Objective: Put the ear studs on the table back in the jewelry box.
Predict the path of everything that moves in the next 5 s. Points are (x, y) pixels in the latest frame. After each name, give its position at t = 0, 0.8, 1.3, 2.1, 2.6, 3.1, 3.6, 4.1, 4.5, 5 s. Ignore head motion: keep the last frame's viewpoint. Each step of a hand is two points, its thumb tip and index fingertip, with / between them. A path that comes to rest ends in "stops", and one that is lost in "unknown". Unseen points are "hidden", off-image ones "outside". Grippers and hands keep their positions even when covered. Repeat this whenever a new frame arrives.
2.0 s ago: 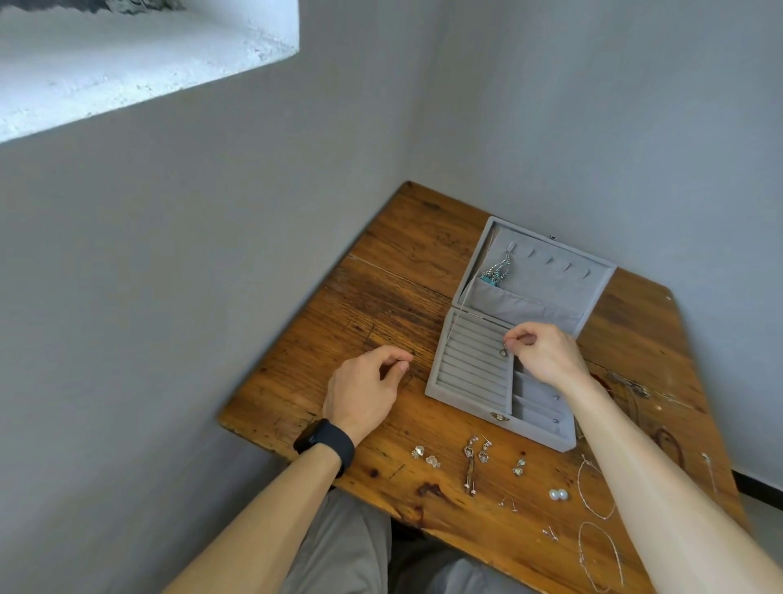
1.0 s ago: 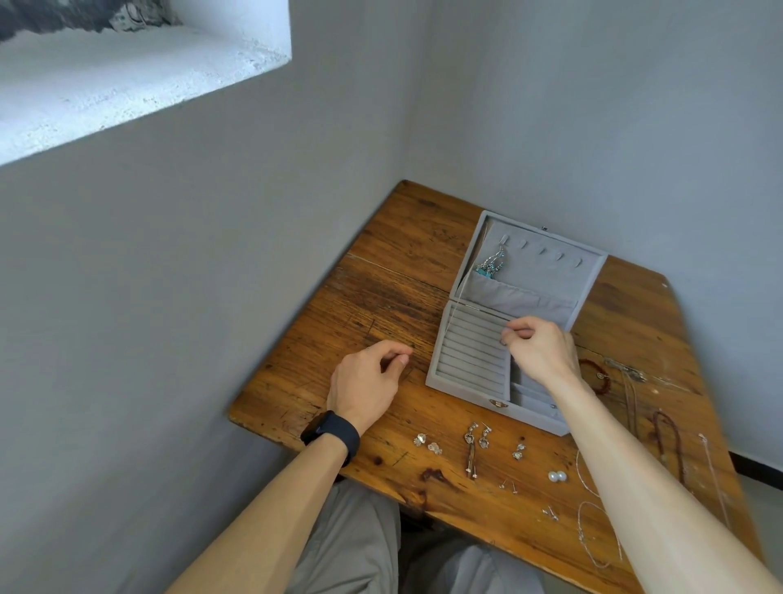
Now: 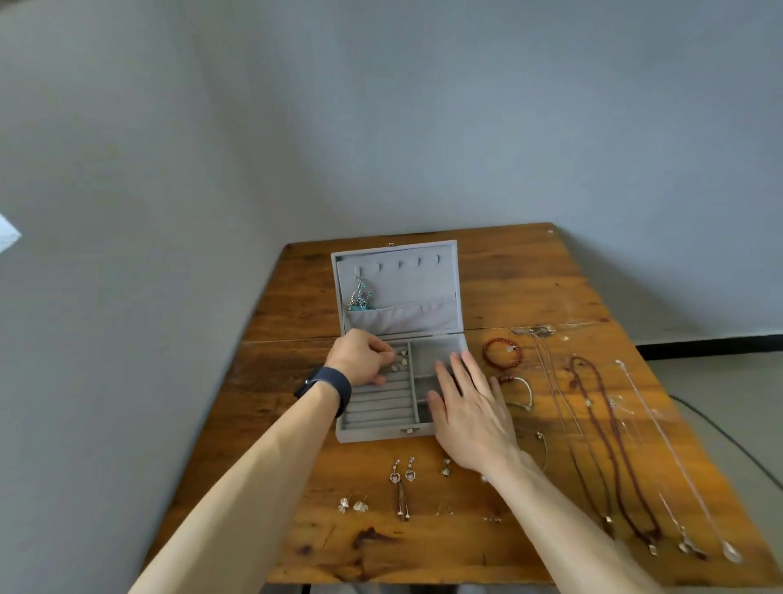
silver crystal drop earring: (410, 470) (410, 470) (410, 470) (410, 470) (410, 470) (408, 469) (421, 479) (508, 563) (529, 565) (432, 460)
silver crystal drop earring: (395, 473) (395, 473) (395, 473) (395, 473) (395, 473) (395, 473) (395, 473) (356, 462) (325, 453) (286, 442)
left hand: (396, 354)/(395, 353) (397, 346)/(394, 347) (385, 340)/(390, 340) (395, 353)/(403, 341) (302, 441)/(299, 407) (302, 460)/(288, 424) (304, 460)/(291, 426) (400, 460)/(399, 439) (384, 447)/(388, 441) (270, 432)/(280, 422)
right hand: (434, 388)/(441, 356) (434, 389)/(441, 358) (433, 388)/(440, 358) (433, 389)/(439, 361) (434, 414)/(433, 390) (407, 460)/(418, 447) (427, 466)/(429, 471) (512, 552)/(518, 551) (534, 545)/(530, 527) (443, 450)/(429, 438)

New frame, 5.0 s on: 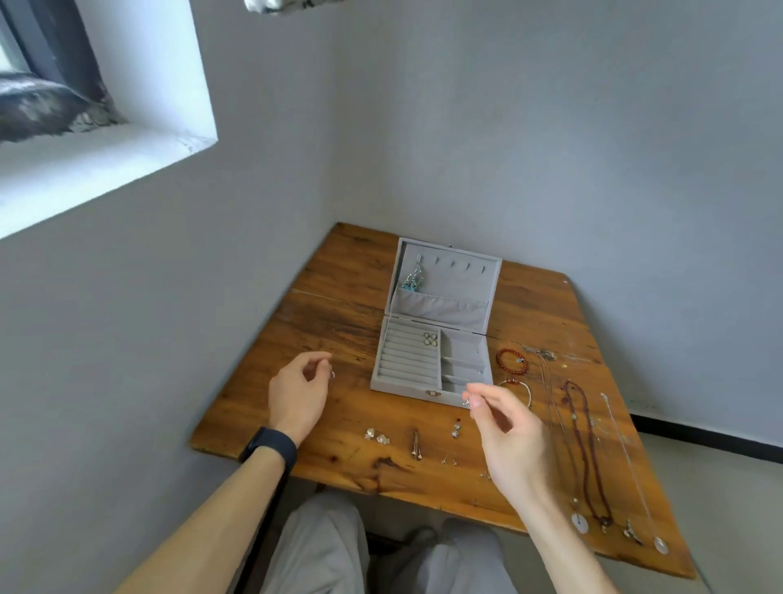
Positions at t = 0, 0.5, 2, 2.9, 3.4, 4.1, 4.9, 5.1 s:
silver crystal drop earring: (467, 403) (422, 361) (391, 330) stops
silver crystal drop earring: (332, 372) hidden hidden hidden (341, 375) (397, 364) (398, 336) (396, 334)
left hand: (323, 360)/(332, 355) (323, 371)/(330, 363) (325, 369)/(332, 363) (325, 371)/(332, 364) (338, 373)/(345, 364) (383, 369)/(378, 348) (389, 381)/(372, 337) (389, 381)/(373, 337)
right hand: (475, 400)/(466, 388) (427, 359)/(421, 355) (390, 319)/(389, 319) (396, 334)/(389, 326) (374, 373)/(368, 366) (405, 363)/(397, 359) (399, 326)/(395, 326) (400, 324)/(397, 327)

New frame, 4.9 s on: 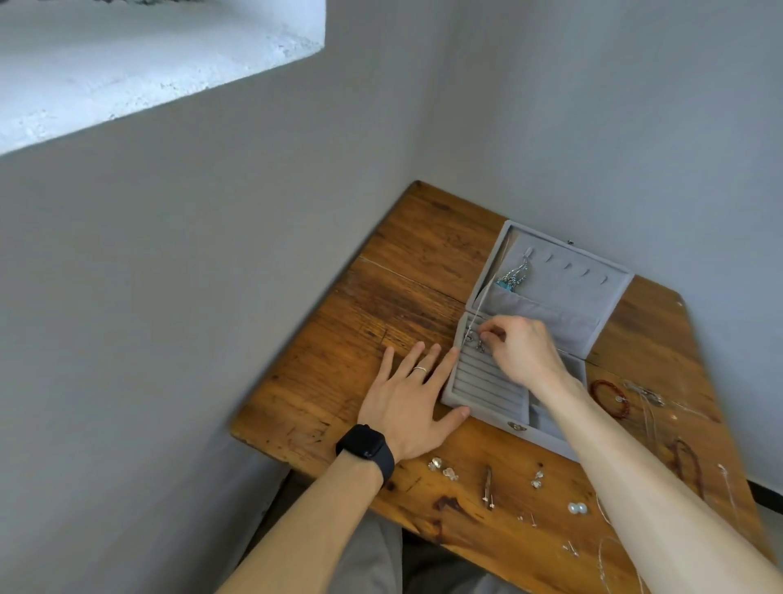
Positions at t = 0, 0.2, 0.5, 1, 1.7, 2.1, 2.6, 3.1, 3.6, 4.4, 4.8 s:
flower-shaped ear stud: (449, 473) (449, 473) (449, 473) (449, 473) (449, 473) (447, 471) (528, 532) (552, 554) (547, 556) (542, 409) (525, 382)
flower-shaped ear stud: (436, 464) (436, 464) (436, 464) (436, 464) (436, 464) (436, 464) (436, 464) (436, 462) (447, 446) (438, 415) (439, 417)
left hand: (467, 403)/(452, 341) (467, 403)/(453, 341) (468, 402)/(454, 340) (468, 401)/(453, 341) (440, 414)/(441, 369) (421, 433)/(428, 389) (422, 434)/(427, 397) (447, 476)/(438, 450) (454, 459)/(449, 448) (446, 427)/(447, 411) (444, 428)/(448, 411)
right hand: (484, 332)/(478, 328) (486, 329)/(480, 330) (480, 323)/(477, 324) (484, 324)/(478, 322) (482, 453)/(480, 435) (450, 480)/(453, 465) (527, 542)/(528, 531) (546, 562)/(556, 551) (543, 567)/(551, 548) (542, 412)/(545, 408) (528, 375)/(520, 374)

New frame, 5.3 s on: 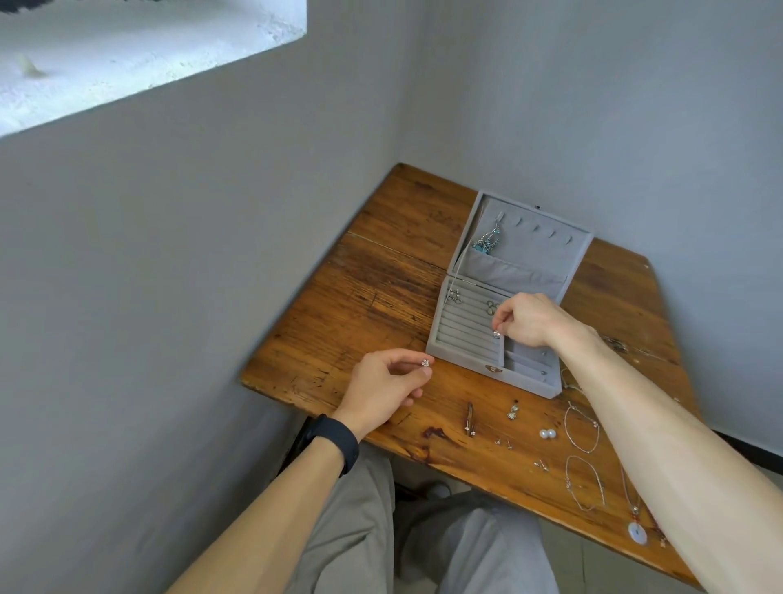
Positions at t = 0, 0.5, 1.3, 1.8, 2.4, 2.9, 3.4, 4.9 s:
flower-shaped ear stud: (425, 363) (425, 364) (426, 367) (428, 368) (435, 355) (494, 322) (492, 324) (485, 324)
left hand: (430, 369)/(434, 356) (430, 370)/(434, 359) (431, 372)/(435, 360) (433, 372)/(438, 362) (443, 361)/(441, 354) (498, 314)/(493, 314) (498, 317)/(495, 314) (478, 322)/(489, 311)
right hand: (502, 323)/(493, 328) (501, 320)/(494, 322) (511, 321)/(498, 315) (505, 326)/(495, 324) (526, 352)/(534, 334) (526, 354)/(534, 331) (525, 355)/(533, 332) (515, 352)/(528, 332)

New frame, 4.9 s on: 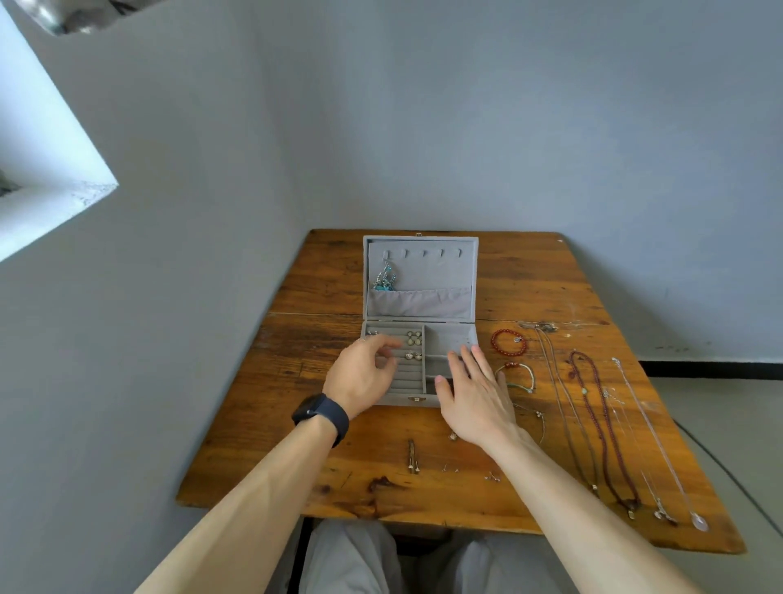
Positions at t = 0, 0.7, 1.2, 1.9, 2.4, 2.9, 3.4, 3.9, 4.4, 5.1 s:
small silver ear stud: (453, 437) (453, 437) (512, 436) (531, 489) (508, 449) (391, 355) stops
small silver ear stud: (453, 430) (453, 430) (453, 430) (455, 434) hidden hidden hidden hidden (382, 355) (388, 354)
left hand: (393, 358)/(400, 343) (376, 447)/(376, 409) (375, 447)/(374, 410) (457, 426)/(457, 419) (338, 397)/(344, 389) (305, 402)/(309, 397) (312, 400)/(316, 396) (311, 401)/(315, 395) (380, 353)/(382, 354) (389, 348)/(387, 349)
right hand: (439, 373)/(451, 347) (461, 427)/(451, 414) (512, 440)/(512, 433) (536, 489)/(536, 491) (512, 451)/(513, 447) (391, 354)/(386, 353) (391, 352)/(388, 354) (413, 350)/(411, 349) (436, 367)/(446, 342) (436, 368)/(446, 343)

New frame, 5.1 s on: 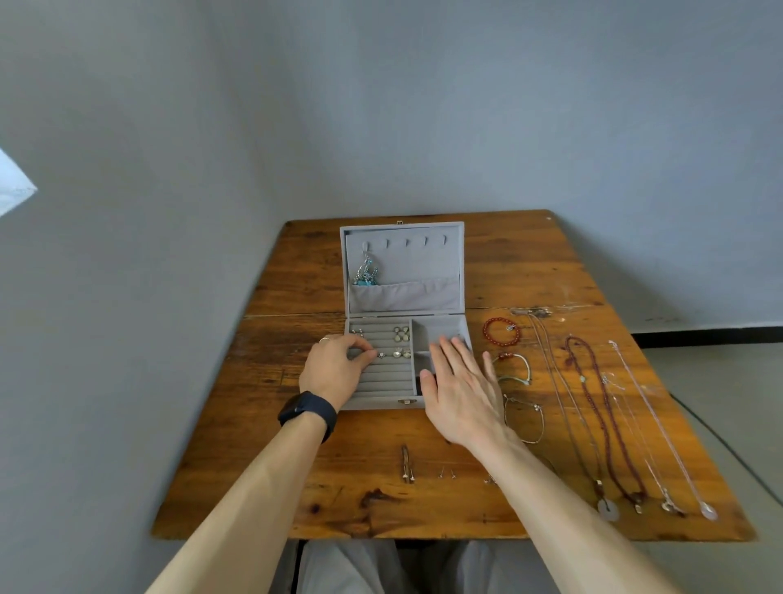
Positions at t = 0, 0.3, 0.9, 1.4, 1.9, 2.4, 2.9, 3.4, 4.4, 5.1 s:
pearl ear stud: (493, 441) (493, 441) (493, 441) (493, 441) (539, 450) (556, 495) (540, 479) (396, 361) (351, 356) (352, 355)
pearl ear stud: (485, 446) (485, 446) (485, 446) (485, 446) (485, 446) (500, 450) (370, 409) (307, 414) (307, 413) (301, 408)
left hand: (375, 348)/(373, 349) (371, 356)/(374, 349) (361, 426)/(324, 387) (360, 427)/(326, 390) (359, 445)/(336, 401) (506, 449)/(503, 431) (377, 414)/(374, 411) (310, 416)/(306, 412) (308, 414)/(302, 411) (303, 411)/(300, 403)
right hand: (426, 366)/(435, 337) (427, 367)/(435, 339) (454, 373)/(456, 346) (504, 455)/(503, 430) (540, 459)/(537, 445) (553, 501)/(553, 495) (535, 482)/(535, 477) (397, 362)/(396, 359) (353, 354)/(352, 347) (365, 349)/(364, 335)

